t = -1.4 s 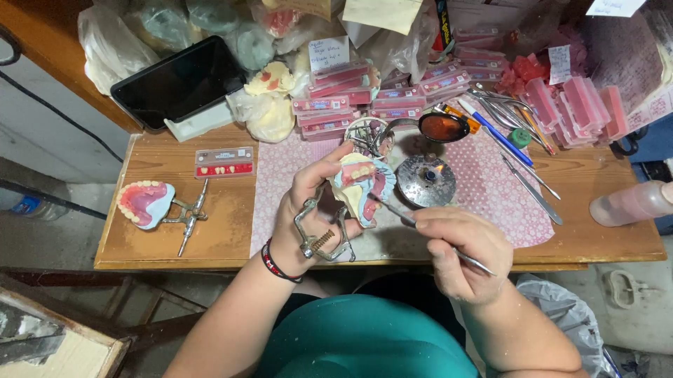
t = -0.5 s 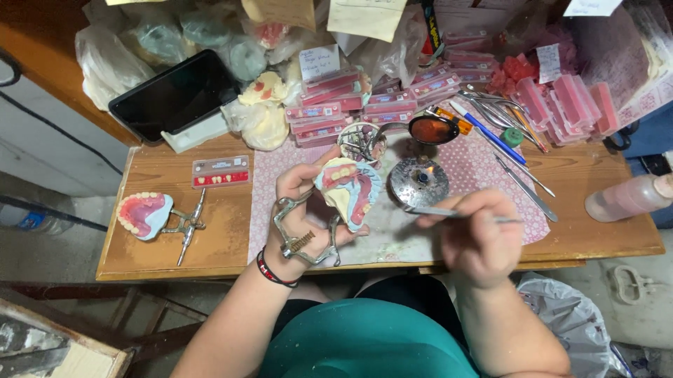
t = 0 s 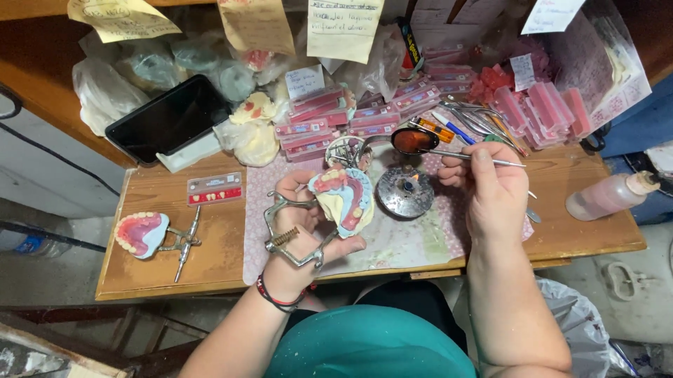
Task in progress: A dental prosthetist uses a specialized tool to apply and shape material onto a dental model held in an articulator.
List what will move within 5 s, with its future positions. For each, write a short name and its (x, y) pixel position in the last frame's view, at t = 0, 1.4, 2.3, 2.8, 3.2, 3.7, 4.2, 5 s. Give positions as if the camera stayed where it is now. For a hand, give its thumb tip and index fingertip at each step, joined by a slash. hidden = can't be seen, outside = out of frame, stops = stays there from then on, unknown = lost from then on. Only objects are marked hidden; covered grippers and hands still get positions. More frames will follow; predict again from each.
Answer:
metal wax spatula: (471, 158) (411, 244) (400, 252) (409, 251) (417, 234) (415, 229) (420, 236) (416, 211)
left hand: (368, 252)/(311, 173) (368, 245)/(320, 177) (361, 244)/(319, 180) (360, 238)/(317, 182) (357, 240)/(316, 181) (356, 241)/(319, 184) (357, 240)/(314, 185) (368, 254)/(319, 181)
right hand: (483, 149)/(469, 151) (437, 262)/(414, 248) (421, 281)/(404, 260) (417, 267)/(401, 250) (422, 245)/(408, 232) (419, 238)/(404, 224) (433, 243)/(415, 233) (447, 199)/(427, 201)

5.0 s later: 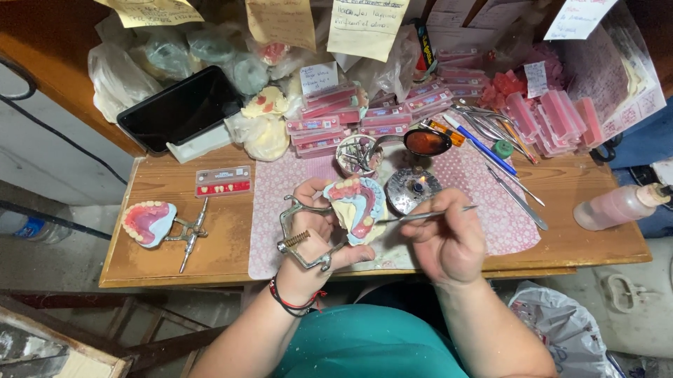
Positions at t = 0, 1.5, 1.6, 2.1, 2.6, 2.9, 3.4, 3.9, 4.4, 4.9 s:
metal wax spatula: (426, 215) (411, 216) (414, 214) (420, 216) (412, 213) (416, 211) (472, 189) (474, 190) (474, 192) (408, 224)
left hand: (380, 256)/(332, 181) (364, 246)/(340, 189) (364, 247)/(340, 188) (363, 245)/(339, 187) (360, 249)/(338, 190) (359, 248)/(338, 190) (372, 249)/(335, 178) (372, 249)/(334, 182) (365, 250)/(331, 187) (361, 252)/(332, 192)
right hand: (459, 205)/(438, 206) (440, 209)/(418, 211) (443, 205)/(421, 208) (449, 209)/(427, 210) (440, 206)/(418, 208) (449, 202)/(425, 204) (490, 179)/(469, 181) (491, 180)/(470, 183) (492, 181)/(471, 184) (432, 216)/(412, 218)

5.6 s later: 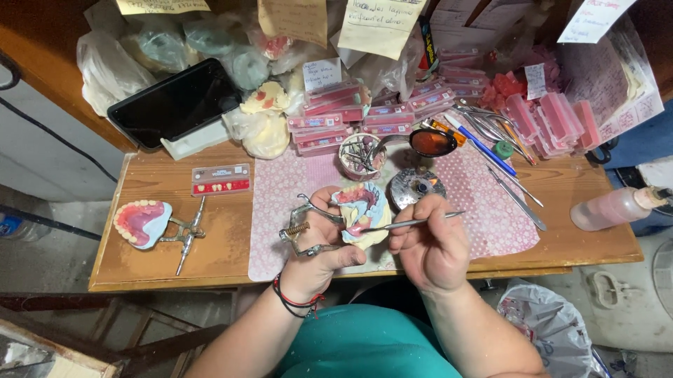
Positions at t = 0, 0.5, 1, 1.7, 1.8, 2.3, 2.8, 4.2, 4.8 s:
partial denture model on metal articulator: (349, 216) (348, 217) (343, 212) (344, 211) (343, 211) (344, 213) (348, 213) (350, 223) (358, 201)
metal wax spatula: (414, 222) (420, 219) (409, 255) (411, 260) (412, 262) (423, 269) (476, 191) (495, 191) (482, 169)
left hand: (371, 257)/(343, 192) (371, 256)/(343, 190) (356, 248)/(341, 188) (358, 248)/(341, 188) (355, 249)/(340, 188) (358, 250)/(340, 189) (378, 254)/(342, 183) (376, 255)/(342, 187) (376, 226)/(349, 158)
right hand: (440, 211)/(421, 214) (447, 212)/(425, 212) (416, 276)/(401, 253) (419, 282)/(405, 259) (420, 283)/(406, 260) (424, 284)/(410, 262) (496, 182)/(470, 185) (505, 180)/(474, 183) (511, 163)/(484, 162)

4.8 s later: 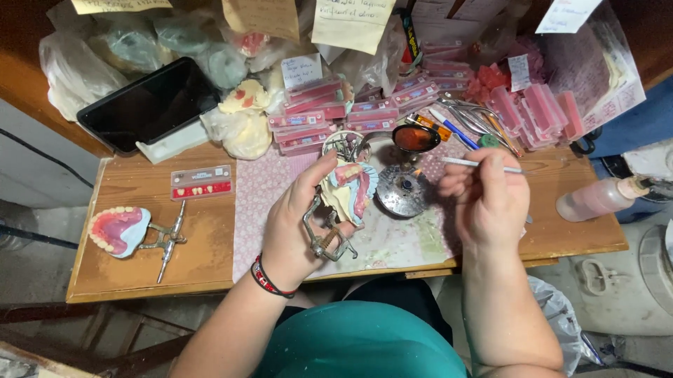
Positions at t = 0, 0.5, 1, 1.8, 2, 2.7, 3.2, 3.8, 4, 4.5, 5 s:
partial denture model on metal articulator: (343, 202) (342, 203) (339, 205) (340, 205) (336, 205) (331, 207) (328, 208) (337, 214) (339, 215) stops
metal wax spatula: (470, 164) (424, 202) (421, 213) (423, 222) (421, 219) (412, 220) (409, 214) (405, 218) (407, 218) (408, 219) (428, 218)
left hand: (361, 227)/(332, 158) (356, 225)/(332, 161) (357, 235)/(328, 166) (359, 234)/(328, 169) (361, 237)/(322, 170) (366, 242)/(317, 174) (366, 252)/(311, 177) (359, 264)/(324, 176) (357, 265)/(325, 176) (362, 265)/(335, 172) (360, 264)/(334, 173)
right hand: (498, 157)/(472, 157) (434, 200)/(417, 198) (427, 213)/(409, 207) (424, 226)/(406, 217) (437, 218)/(411, 216) (434, 214)/(411, 214) (434, 205)/(414, 207) (425, 206)/(406, 210) (433, 204)/(415, 208) (430, 207)/(412, 212) (451, 204)/(433, 209)

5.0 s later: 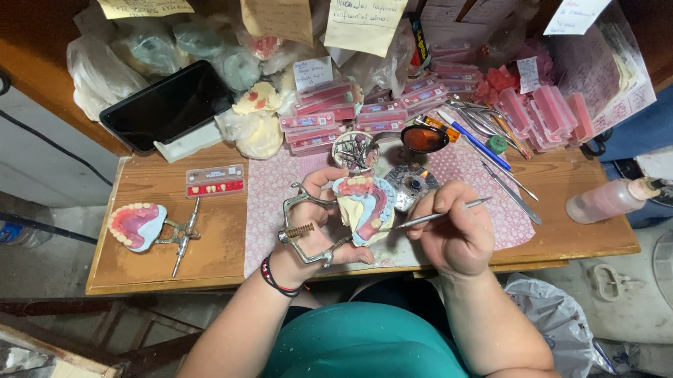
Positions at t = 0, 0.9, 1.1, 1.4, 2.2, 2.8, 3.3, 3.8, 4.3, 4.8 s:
partial denture model on metal articulator: (352, 213) (356, 209) (354, 207) (355, 209) (357, 210) (356, 211) (360, 216) (361, 233) (334, 212) (333, 207)
metal wax spatula: (435, 216) (477, 185) (469, 189) (422, 212) (417, 212) (428, 211) (456, 200) (477, 183) (478, 187) (471, 190)
left hand: (368, 260)/(343, 172) (372, 237)/(352, 183) (371, 236)/(350, 181) (374, 239)/(353, 182) (377, 241)/(357, 183) (373, 240)/(356, 184) (379, 252)/(347, 183) (380, 274)/(346, 208) (304, 222)/(316, 161) (295, 190)/(337, 160)
right hand: (459, 203)/(441, 208) (496, 173)/(472, 178) (500, 185)/(472, 187) (441, 203)/(417, 208) (436, 203)/(416, 206) (445, 201)/(426, 206) (482, 192)/(460, 194) (494, 172)/(469, 175) (490, 175)/(463, 178) (485, 176)/(460, 181)

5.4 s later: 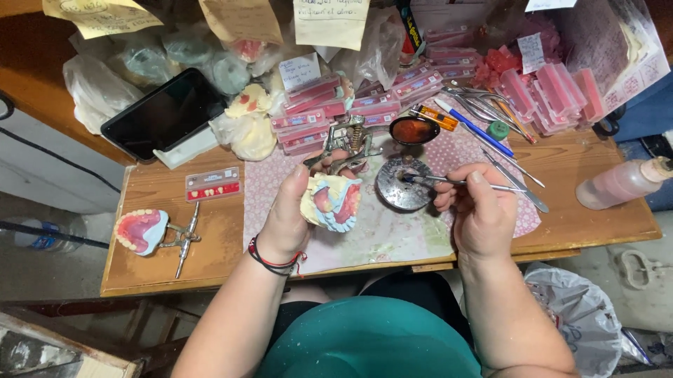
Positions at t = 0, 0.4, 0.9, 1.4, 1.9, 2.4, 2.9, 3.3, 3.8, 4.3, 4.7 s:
partial denture model on metal articulator: (333, 193) (328, 199) (322, 205) (329, 202) (335, 201) stops
left hand: (303, 171)/(345, 157) (292, 167)/(345, 155) (282, 179)/(350, 166) (291, 184)/(336, 160) (302, 182)/(344, 163) (307, 182)/(347, 165) stops

